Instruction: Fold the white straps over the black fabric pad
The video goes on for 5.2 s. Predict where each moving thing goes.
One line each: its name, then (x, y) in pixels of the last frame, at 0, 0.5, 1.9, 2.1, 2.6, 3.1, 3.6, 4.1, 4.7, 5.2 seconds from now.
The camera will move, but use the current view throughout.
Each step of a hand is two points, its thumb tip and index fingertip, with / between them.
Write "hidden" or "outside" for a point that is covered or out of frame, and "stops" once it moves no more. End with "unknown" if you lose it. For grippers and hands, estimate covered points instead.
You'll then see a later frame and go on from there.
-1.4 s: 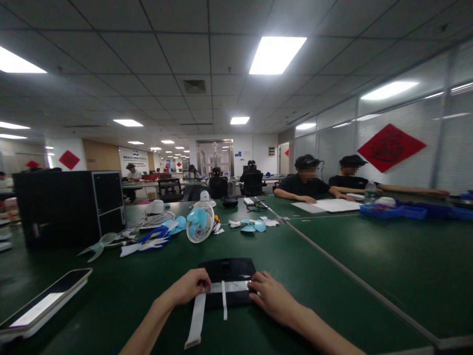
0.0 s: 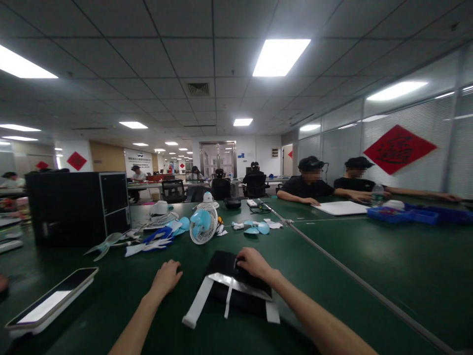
black rectangular pad: (238, 281) (314, 275) (323, 280) (323, 280) (323, 280) (323, 280) (325, 280) (299, 284) (263, 290) (235, 291)
white strip with three straps: (234, 283) (305, 269) (312, 272) (312, 269) (284, 222) (281, 247) stops
left hand: (181, 272)/(180, 268) (182, 273)/(181, 268) (181, 273)/(181, 268) (181, 273)/(181, 267) (181, 273)/(181, 268) (181, 273)/(182, 268) (181, 273)/(181, 268) (182, 273)/(182, 268) (184, 272)/(183, 267) (212, 278)/(208, 264)
right hand: (240, 263)/(237, 261) (320, 259)/(319, 261) (332, 291)/(331, 293) (327, 281)/(325, 284) (295, 238)/(292, 239) (297, 249)/(297, 248) (330, 265)/(332, 268) unknown

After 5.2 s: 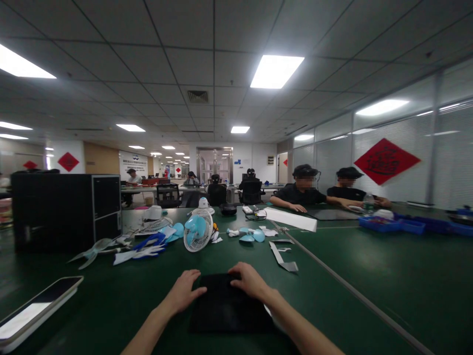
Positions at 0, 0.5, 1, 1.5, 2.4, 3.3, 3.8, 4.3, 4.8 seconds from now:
black rectangular pad: (229, 302) (228, 300) (221, 297) (221, 295) (221, 290) stops
white strip with three straps: (278, 255) (278, 255) (274, 250) (278, 254) (242, 237) (222, 277) (221, 300) stops
left hand: (205, 287)/(202, 272) (211, 299)/(207, 274) (204, 293)/(200, 272) (204, 293)/(200, 272) (190, 255)/(192, 254) (203, 278)/(200, 284) (202, 303)/(192, 309) (200, 303)/(192, 310) (197, 303)/(192, 307)
right hand: (233, 284)/(230, 273) (249, 298)/(244, 272) (269, 261)/(270, 256) (285, 263)/(285, 263) (265, 251)/(264, 253) (251, 280)/(251, 279) (251, 295)/(251, 295) stops

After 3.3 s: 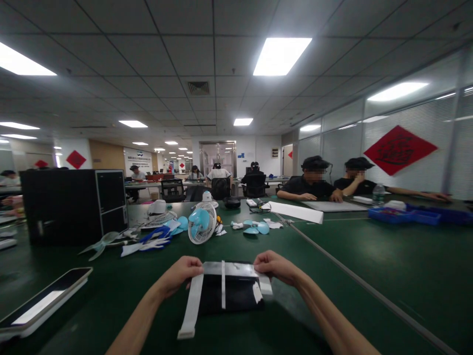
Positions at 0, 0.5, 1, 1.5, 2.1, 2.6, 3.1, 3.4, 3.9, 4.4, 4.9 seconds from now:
white strip with three straps: (225, 268) (225, 291) stops
left hand: (207, 269)/(204, 275) (207, 293)/(197, 299) (204, 293)/(197, 300) (202, 293)/(197, 297) (210, 292)/(224, 294) stops
right hand: (256, 271)/(256, 271) (256, 286)/(256, 286) (255, 286)/(253, 287) (255, 286)/(253, 286) (254, 285)/(252, 283) (230, 309)/(220, 304) (231, 327)/(220, 319) (232, 328)/(224, 330) (232, 337)/(227, 339) (231, 343)/(224, 346) (235, 296)/(231, 299)

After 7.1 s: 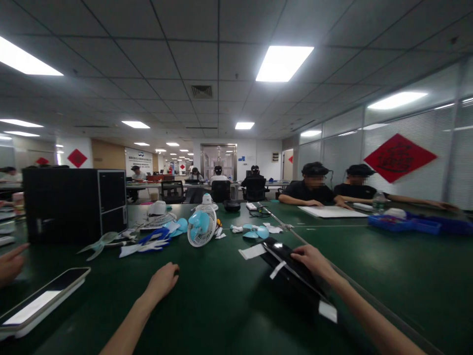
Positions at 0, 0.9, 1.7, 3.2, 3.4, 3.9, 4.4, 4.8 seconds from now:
black rectangular pad: (294, 273) (334, 290) (334, 289) (329, 288) (329, 289) (326, 267) (247, 300) (224, 301)
white strip with three straps: (286, 264) (321, 281) (323, 283) (278, 254) stops
left hand: (176, 277)/(179, 273) (177, 278)/(178, 272) (177, 278)/(178, 273) (178, 277)/(179, 273) (177, 278)/(179, 272) (178, 278)/(180, 273) (190, 271)/(189, 267) (205, 287)/(202, 269)
right hand: (293, 254)/(291, 258) (348, 280)/(355, 290) (357, 308)/(354, 308) (326, 264)/(327, 265) (334, 272)/(334, 275) (335, 252)/(337, 252) (245, 279)/(242, 275) (230, 286)/(227, 270)

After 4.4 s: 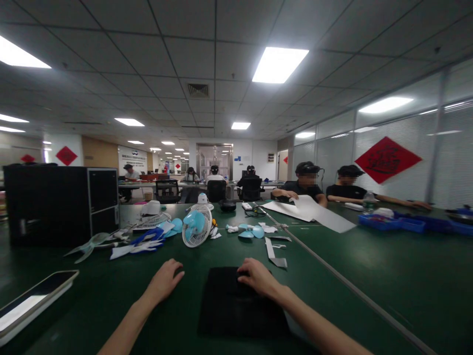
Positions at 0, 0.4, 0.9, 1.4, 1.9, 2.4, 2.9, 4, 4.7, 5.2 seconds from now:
black rectangular pad: (242, 300) (219, 301) (216, 294) (217, 293) (218, 293) (217, 291) (217, 286) stops
white strip with three straps: (272, 253) (272, 253) (272, 253) (270, 251) (277, 249) (262, 227) (218, 253) (217, 295) stops
left hand: (184, 272)/(184, 267) (200, 288)/(197, 270) (199, 292)/(196, 270) (198, 289)/(195, 269) (198, 288)/(195, 269) (197, 274)/(194, 261) (187, 249)/(196, 258) (196, 295)/(189, 301) (194, 296)/(189, 303) (194, 298)/(193, 297)
right hand: (240, 279)/(237, 275) (225, 286)/(222, 270) (239, 296)/(235, 270) (269, 260)/(273, 254) (284, 255)/(282, 257) (274, 238)/(270, 239) (245, 261)/(244, 264) (249, 289)/(251, 291) (246, 291)/(244, 292) (246, 294)/(244, 291)

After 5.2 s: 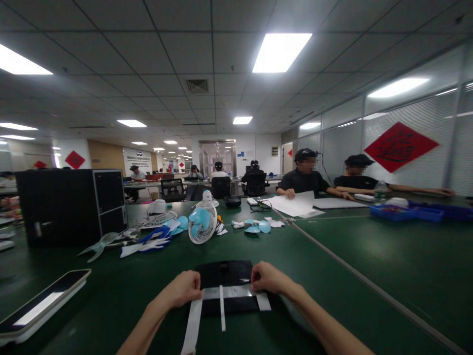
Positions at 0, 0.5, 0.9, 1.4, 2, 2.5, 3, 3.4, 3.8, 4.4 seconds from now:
left hand: (203, 294)/(202, 293) (206, 294)/(224, 295) (204, 294)/(222, 295) (203, 295)/(222, 295) (205, 295)/(223, 295) (209, 293)/(223, 292) (208, 293)/(219, 293) (210, 295)/(217, 298) (200, 296)/(210, 298) (199, 297)/(206, 296)
right hand: (255, 290)/(252, 287) (247, 289)/(244, 285) (228, 339)/(220, 327) (227, 321)/(223, 327) (225, 315)/(220, 319) (221, 310)/(217, 304) (219, 314)/(214, 297) (233, 309)/(223, 297) (256, 301)/(245, 297) (258, 300)/(247, 294)

